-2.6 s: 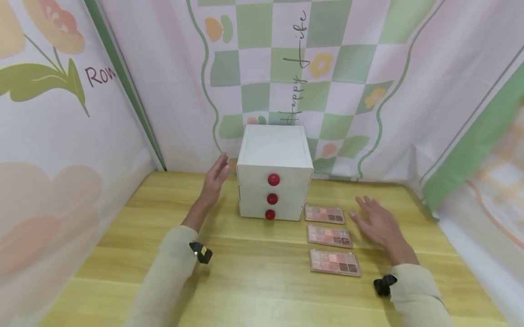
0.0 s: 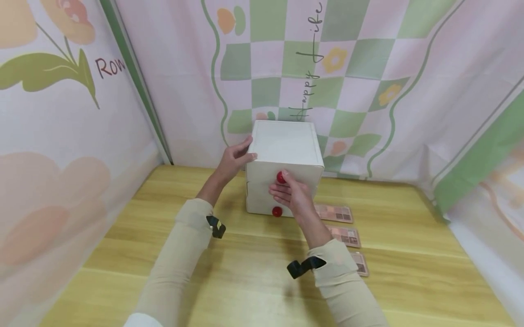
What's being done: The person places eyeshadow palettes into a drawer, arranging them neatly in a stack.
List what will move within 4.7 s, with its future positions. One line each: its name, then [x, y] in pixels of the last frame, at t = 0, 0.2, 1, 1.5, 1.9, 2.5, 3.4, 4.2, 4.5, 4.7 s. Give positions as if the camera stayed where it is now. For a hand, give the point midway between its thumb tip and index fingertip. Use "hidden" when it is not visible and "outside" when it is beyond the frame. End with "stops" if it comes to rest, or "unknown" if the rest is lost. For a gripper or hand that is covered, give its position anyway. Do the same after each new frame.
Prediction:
white drawer with red knob: [283, 174] [283, 174] [283, 180] [283, 183] [283, 187] [283, 193] [283, 201] stops
right hand: [290, 176] [290, 178] [290, 186] [290, 191] [289, 199] [288, 208] [287, 224] [292, 229] [307, 238] [324, 240]

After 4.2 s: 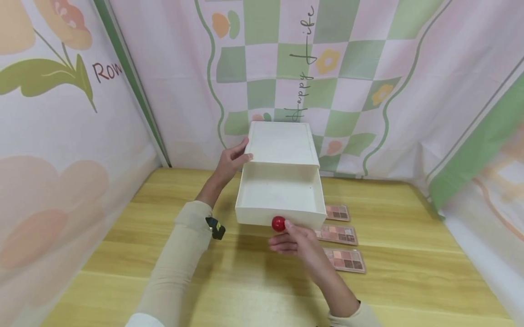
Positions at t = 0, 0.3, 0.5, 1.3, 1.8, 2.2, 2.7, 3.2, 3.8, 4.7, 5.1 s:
right hand: [289, 227] [303, 236] [320, 237] [364, 202] [353, 204] [350, 209] [348, 211] [348, 212] [348, 213] [349, 210] [350, 205]

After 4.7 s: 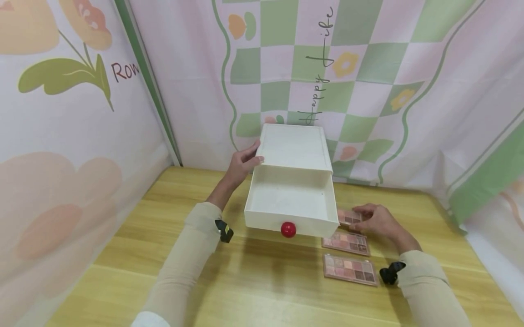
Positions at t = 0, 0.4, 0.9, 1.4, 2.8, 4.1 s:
pink eyeshadow palette: [344, 217] [346, 212] [353, 207] [357, 201] [359, 187] [301, 188]
right hand: [362, 218] [364, 213] [372, 208] [379, 203] [389, 193] [329, 191]

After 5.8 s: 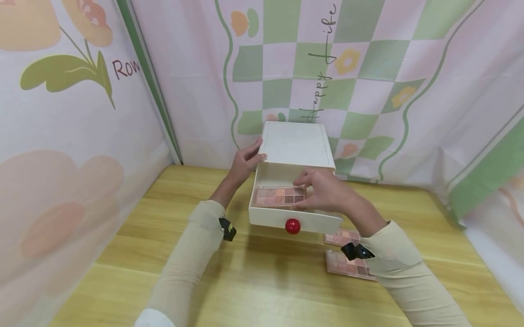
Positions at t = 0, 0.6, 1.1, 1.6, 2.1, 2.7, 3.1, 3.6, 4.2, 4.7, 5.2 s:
right hand: [303, 199] [304, 200] [313, 190] [329, 188] [353, 191] [374, 201] [379, 209] [381, 216] [374, 230] [368, 238] [368, 241]

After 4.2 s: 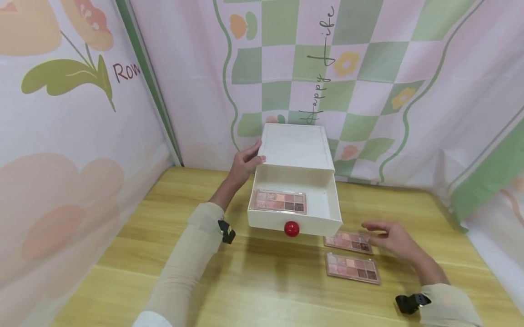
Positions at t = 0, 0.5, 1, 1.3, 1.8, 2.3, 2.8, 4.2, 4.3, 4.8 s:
pink eyeshadow palette: [348, 241] [348, 241] [348, 242] [348, 241] [348, 241] [347, 240] [348, 239] [365, 219] [367, 217] [371, 207]
right hand: [374, 232] [368, 240] [368, 243] [367, 243] [367, 243] [367, 242] [368, 242] [390, 222] [392, 220] [400, 213]

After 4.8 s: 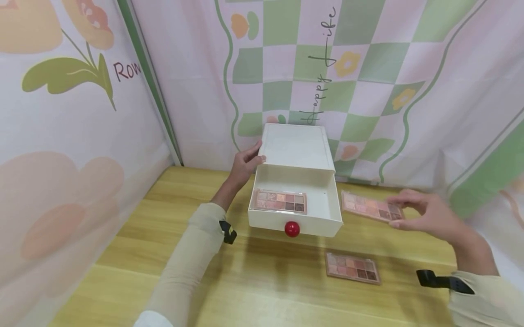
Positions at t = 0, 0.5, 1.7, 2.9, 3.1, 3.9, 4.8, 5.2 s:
pink eyeshadow palette: [372, 208] [371, 201] [352, 190] [304, 188] [299, 187] [282, 193] [281, 197] [281, 198]
right hand: [400, 214] [399, 207] [380, 194] [330, 190] [326, 191] [308, 196] [304, 199] [306, 202]

